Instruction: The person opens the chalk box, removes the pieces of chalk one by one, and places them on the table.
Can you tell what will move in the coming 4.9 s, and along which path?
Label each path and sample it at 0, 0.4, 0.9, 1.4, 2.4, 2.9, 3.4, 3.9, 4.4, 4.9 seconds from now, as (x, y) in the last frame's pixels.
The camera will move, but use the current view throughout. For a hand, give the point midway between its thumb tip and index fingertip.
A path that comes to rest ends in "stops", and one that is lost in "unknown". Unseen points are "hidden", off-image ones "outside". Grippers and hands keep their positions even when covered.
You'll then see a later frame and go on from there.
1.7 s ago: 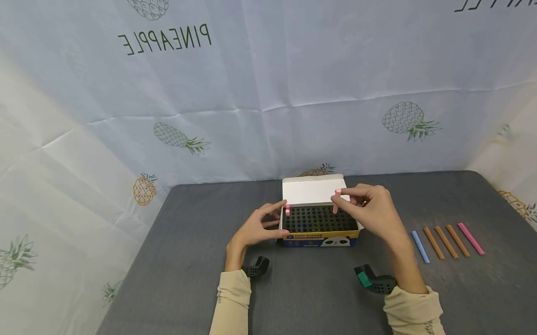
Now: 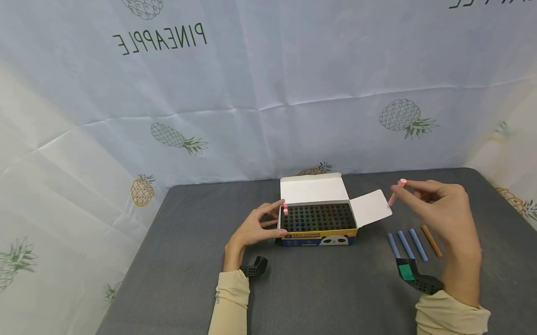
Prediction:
light pink chalk stick: (397, 193) (402, 192) (405, 194) (420, 195) (461, 204) (482, 214) (493, 232) (477, 226) stops
right hand: (400, 189) (405, 189) (408, 190) (426, 190) (471, 197) (485, 205) (503, 223) (488, 224) stops

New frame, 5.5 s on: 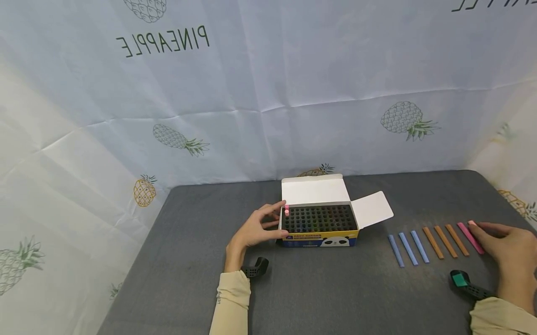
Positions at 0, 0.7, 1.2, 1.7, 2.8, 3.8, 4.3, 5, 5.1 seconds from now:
right hand: (492, 228) (485, 205) (469, 195) (438, 186) (400, 191) (341, 198) (306, 206) (285, 214) (286, 213)

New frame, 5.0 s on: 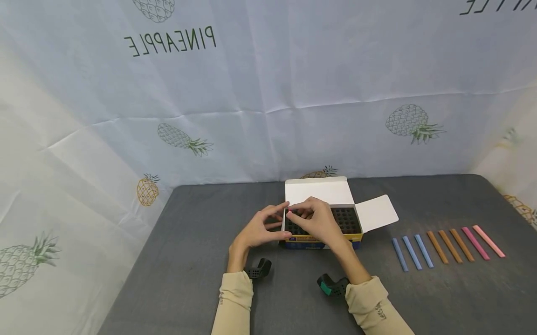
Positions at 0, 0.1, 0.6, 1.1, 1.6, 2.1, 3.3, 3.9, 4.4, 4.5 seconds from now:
light pink chalk stick: (290, 214) (290, 214) (290, 214) (290, 213) (290, 211) (289, 209) (295, 209) (310, 213) (319, 212) (321, 210)
right hand: (289, 215) (289, 215) (290, 217) (289, 217) (289, 212) (288, 206) (293, 205) (308, 215) (317, 212) (319, 211)

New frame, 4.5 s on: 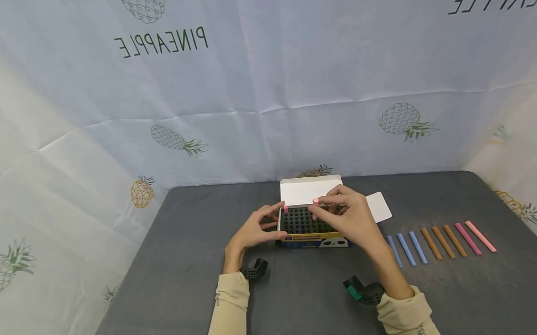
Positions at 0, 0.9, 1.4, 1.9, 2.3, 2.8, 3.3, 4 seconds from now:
light pink chalk stick: (315, 209) (339, 205) (355, 201) (380, 196) (396, 194) (419, 193) (428, 195) (433, 199)
right hand: (313, 210) (339, 206) (356, 201) (382, 194) (399, 196) (421, 193) (431, 192) (439, 193)

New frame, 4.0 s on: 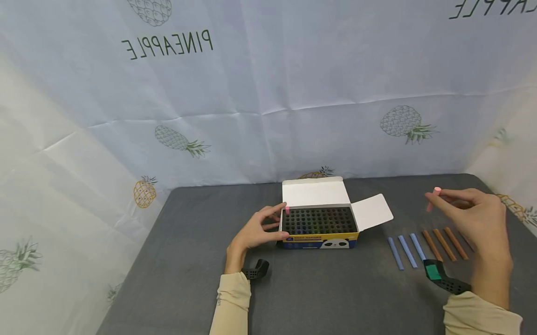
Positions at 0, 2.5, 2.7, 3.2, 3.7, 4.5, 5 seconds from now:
light pink chalk stick: (433, 200) hidden (491, 232) (489, 230) (493, 236) stops

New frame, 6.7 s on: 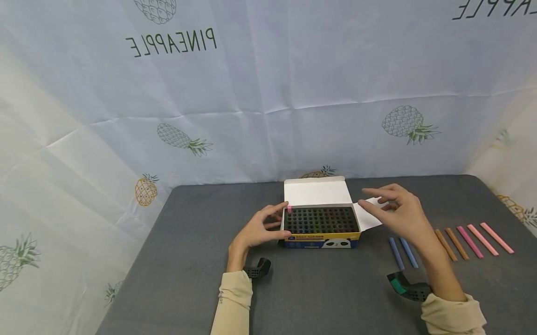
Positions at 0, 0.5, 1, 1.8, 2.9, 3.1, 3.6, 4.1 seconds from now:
right hand: (365, 200) (340, 201) (318, 202) (291, 208) (287, 209) (288, 205) stops

